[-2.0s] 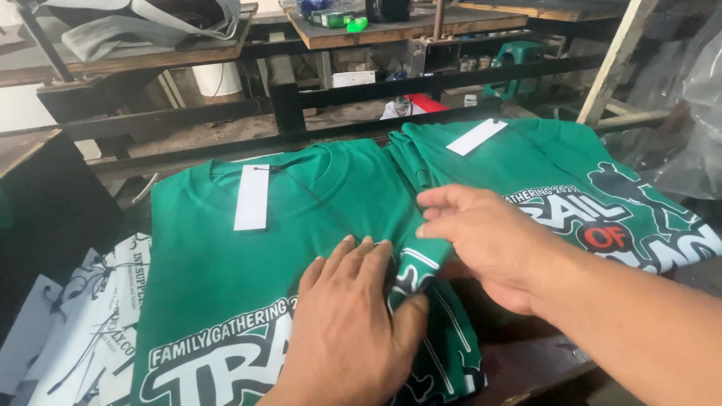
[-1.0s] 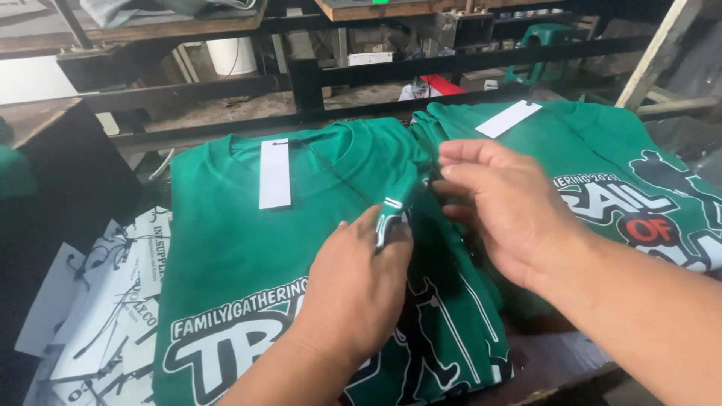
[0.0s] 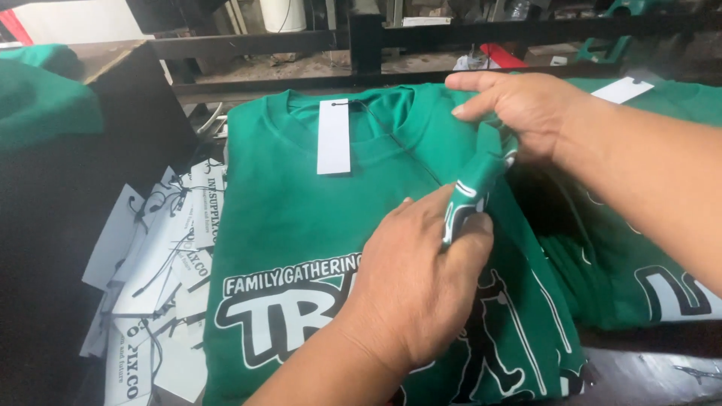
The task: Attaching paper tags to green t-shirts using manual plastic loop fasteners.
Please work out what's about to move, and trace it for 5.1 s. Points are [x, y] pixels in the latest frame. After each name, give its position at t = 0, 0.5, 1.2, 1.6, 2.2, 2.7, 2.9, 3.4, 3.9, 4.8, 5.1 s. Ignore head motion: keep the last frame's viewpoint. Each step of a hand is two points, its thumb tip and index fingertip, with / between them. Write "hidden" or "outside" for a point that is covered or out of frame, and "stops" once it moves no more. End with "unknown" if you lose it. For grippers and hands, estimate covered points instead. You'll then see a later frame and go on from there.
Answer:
folded green printed t-shirt with white tag: [367, 223] [437, 207] [658, 170] [671, 172] [695, 169] [684, 174] [682, 168] [647, 177] [664, 168] [640, 174] [636, 180]
left hand: [476, 219]/[467, 246] [589, 183]/[567, 215] outside outside outside outside [721, 185]/[640, 138] [649, 183]/[592, 130] [410, 139]/[373, 116] [549, 115]/[511, 119] [561, 114]/[502, 96]
right hand: [459, 115]/[441, 83] [520, 80]/[502, 22] outside/[709, 54] [716, 106]/[702, 55] outside outside outside outside [496, 130]/[491, 91] outside outside

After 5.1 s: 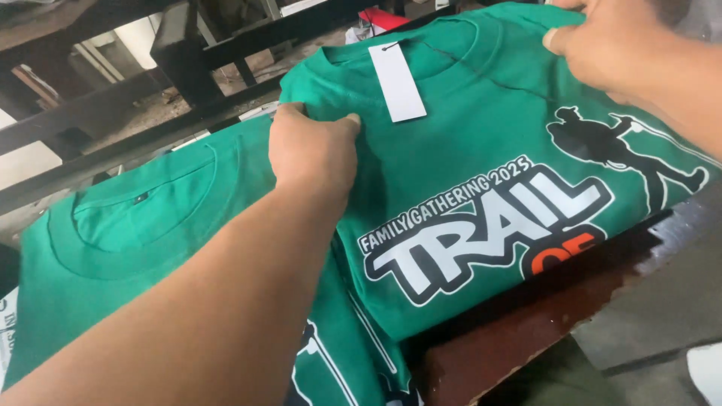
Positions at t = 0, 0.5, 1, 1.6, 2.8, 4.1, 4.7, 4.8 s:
folded green printed t-shirt with white tag: [457, 158] [214, 228] stops
white paper tag with black loop fastener: hidden hidden hidden hidden hidden [73, 233] [84, 320] [96, 343]
left hand: [352, 119]/[299, 111] [472, 139]/[394, 107] [329, 148]/[273, 111] [60, 291]/[10, 266] [21, 337]/outside [4, 250]/[6, 242] [48, 281]/[69, 241] [63, 284]/[87, 263]
right hand: [552, 35]/[556, 9] [463, 70]/[469, 36] [466, 63]/[473, 32] [108, 260]/[96, 206] [86, 300]/[74, 244] [99, 233]/[79, 217] [114, 214]/[106, 208] [131, 224]/[98, 208]

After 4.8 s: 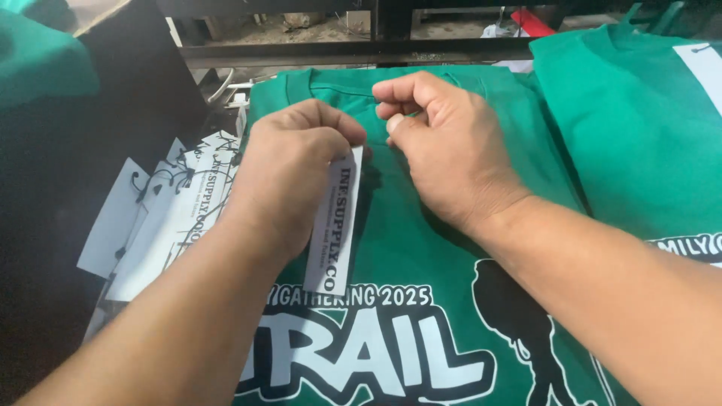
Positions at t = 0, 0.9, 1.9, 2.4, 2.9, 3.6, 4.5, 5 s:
white paper tag with black loop fastener: [336, 220] [344, 221] [307, 184] [310, 186] hidden hidden [309, 179] [305, 178]
left hand: [337, 154]/[358, 144] [346, 137]/[353, 113] [383, 103]/[395, 62] [397, 99]/[368, 85] [380, 101]/[405, 52] [371, 99]/[383, 112] [438, 146]/[438, 143] [428, 140]/[412, 153]
right hand: [397, 125]/[372, 98] [374, 137]/[357, 119] [380, 106]/[370, 134] [420, 94]/[408, 116] [426, 103]/[419, 124] [464, 124]/[457, 146] [449, 135]/[452, 158] [447, 139]/[452, 158]

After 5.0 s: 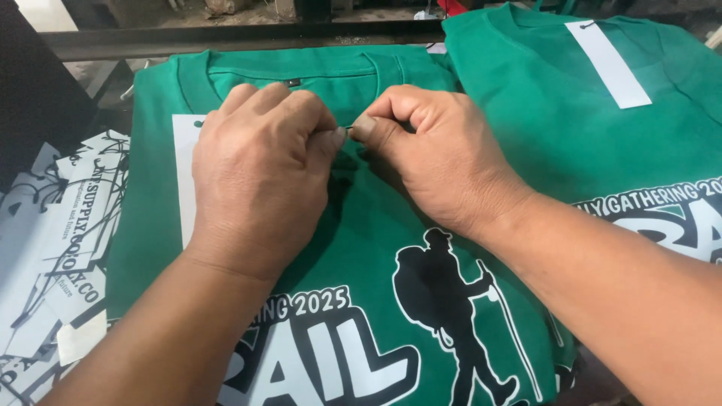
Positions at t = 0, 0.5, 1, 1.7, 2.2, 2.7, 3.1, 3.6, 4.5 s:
white paper tag with black loop fastener: [190, 183] [186, 183] [184, 183] [188, 184] [189, 180] [193, 177] [192, 176] [191, 177] [143, 142]
left hand: [334, 128]/[317, 144] [325, 120]/[311, 142] [321, 128]/[309, 143] [341, 133]/[328, 147] [341, 129]/[322, 156] [347, 135]/[335, 143] [344, 137]/[328, 150] [345, 144]/[339, 143] [268, 71]/[263, 78]
right hand: [354, 125]/[361, 146] [362, 124]/[353, 130] [368, 123]/[362, 132] [360, 134]/[364, 153] [363, 151]/[354, 147] [358, 138]/[363, 147] [360, 138]/[367, 144] [359, 128]/[368, 144] [333, 158]/[326, 116]

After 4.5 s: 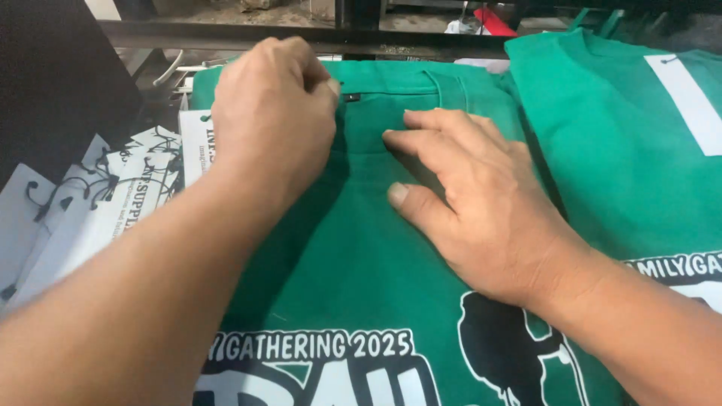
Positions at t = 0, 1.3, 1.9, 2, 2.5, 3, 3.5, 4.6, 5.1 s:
white paper tag with black loop fastener: [196, 149] [205, 165] [216, 169] [218, 169] [231, 176] [228, 172] [222, 170] [205, 153] [206, 154]
left hand: [327, 86]/[321, 92] [333, 102]/[326, 108] [338, 108]/[334, 122] [335, 110]/[333, 124] [331, 108]/[349, 111] [332, 105]/[341, 116] [342, 95]/[335, 105] [325, 82]/[323, 86] [326, 83]/[324, 95]
right hand: [397, 188]/[390, 141] [362, 77]/[366, 94] [365, 85]/[370, 97] [366, 85]/[370, 99] [365, 93]/[362, 78] [366, 106]/[371, 89] [373, 96]/[376, 97] [378, 90]/[382, 96] [379, 90]/[383, 98]

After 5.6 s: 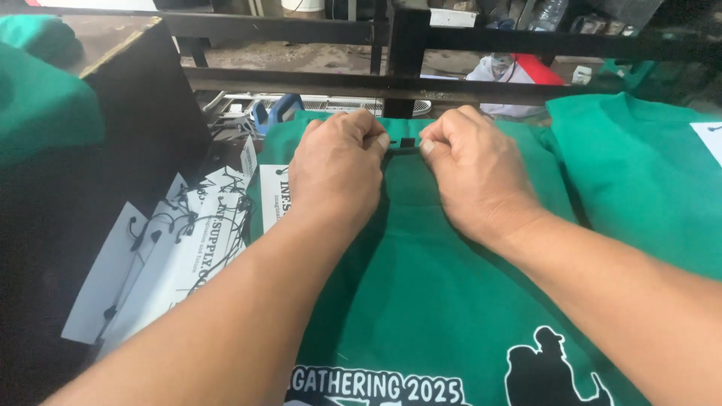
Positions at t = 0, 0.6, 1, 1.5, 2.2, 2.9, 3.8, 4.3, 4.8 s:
left hand: [383, 139]/[381, 151] [382, 153]/[379, 161] [383, 151]/[379, 158] [385, 145]/[380, 161] [386, 142]/[386, 151] [400, 149]/[396, 162] [394, 152]/[388, 164] [391, 149]/[388, 160] [387, 151]/[385, 162]

